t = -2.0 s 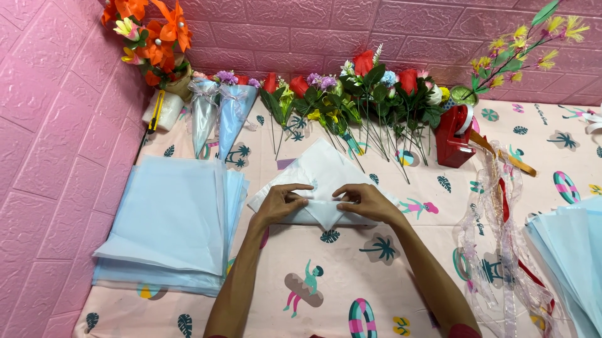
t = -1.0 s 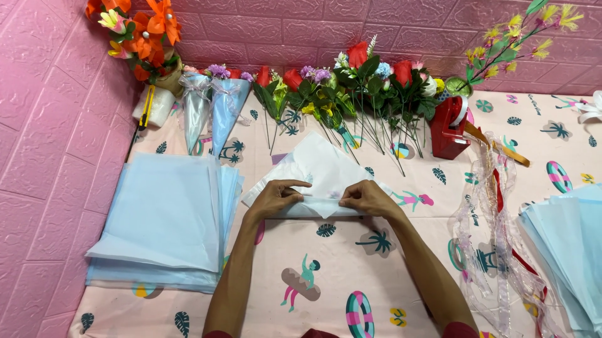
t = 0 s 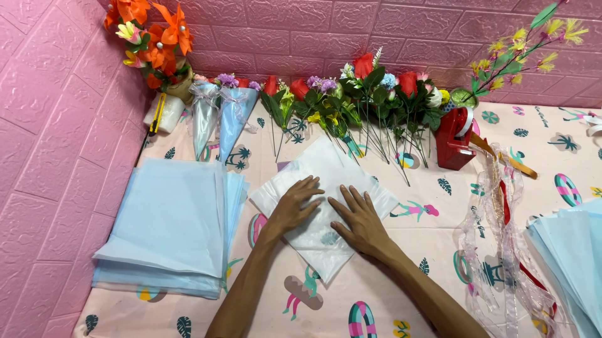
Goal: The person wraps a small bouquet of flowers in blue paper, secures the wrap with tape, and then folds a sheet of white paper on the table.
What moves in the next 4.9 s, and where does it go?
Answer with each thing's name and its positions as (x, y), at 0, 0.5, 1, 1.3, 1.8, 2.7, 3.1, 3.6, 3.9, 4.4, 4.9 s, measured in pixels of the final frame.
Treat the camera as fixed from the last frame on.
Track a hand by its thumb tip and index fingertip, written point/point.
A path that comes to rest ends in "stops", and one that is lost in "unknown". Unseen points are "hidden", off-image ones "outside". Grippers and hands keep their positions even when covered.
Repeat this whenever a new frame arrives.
white paper sheet: (324, 205) (324, 202) (322, 208) (322, 210) (322, 212) (328, 218) (327, 212) (326, 205) (326, 202) (327, 189) (326, 191)
red rose with leafy stem: (309, 109) (309, 109) (309, 109) (308, 105) (296, 108) stops
left hand: (320, 203)/(324, 193) (328, 208)/(326, 184) (325, 216)/(323, 192) (326, 216)/(324, 192) (326, 215)/(324, 192) (297, 176)/(289, 157) (327, 199)/(324, 176) (325, 192)/(324, 171) (323, 190)/(321, 168) (305, 184)/(313, 204) (309, 200)/(313, 200)
right hand: (330, 223)/(327, 199) (335, 195)/(335, 175) (338, 155)/(340, 142) (336, 150)/(340, 151) (301, 164)/(299, 152) (332, 195)/(327, 179) (330, 187)/(326, 173) (337, 203)/(333, 188) (346, 277)/(326, 233) (346, 203)/(351, 206) (350, 204)/(345, 206)

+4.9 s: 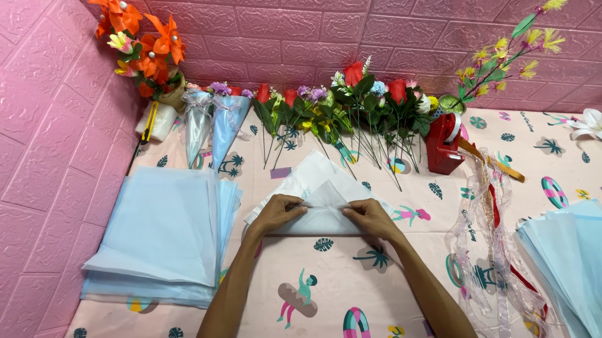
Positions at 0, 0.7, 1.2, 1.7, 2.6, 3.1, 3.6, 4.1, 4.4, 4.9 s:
right hand: (345, 212)/(340, 213) (353, 214)/(339, 210) (341, 214)/(337, 214) (345, 209)/(342, 214) (312, 212)/(315, 214) (344, 207)/(342, 212) (337, 211)/(335, 212) (344, 215)/(349, 221) (343, 214)/(344, 218) (328, 216)/(333, 221)

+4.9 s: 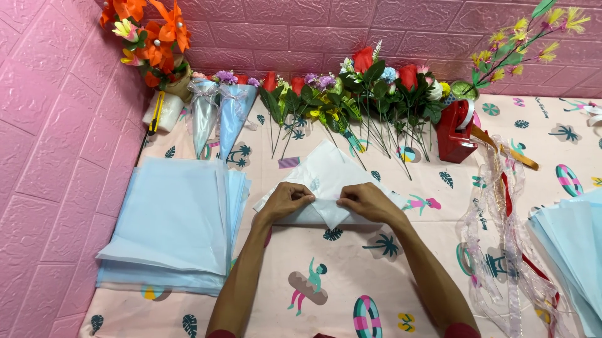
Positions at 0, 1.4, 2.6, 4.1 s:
left hand: (314, 198)/(315, 200) (326, 201)/(322, 177) (287, 147)/(283, 128) (291, 141)/(295, 135)
right hand: (339, 202)/(343, 206) (321, 213)/(323, 184) (328, 223)/(322, 198) (326, 224)/(321, 198)

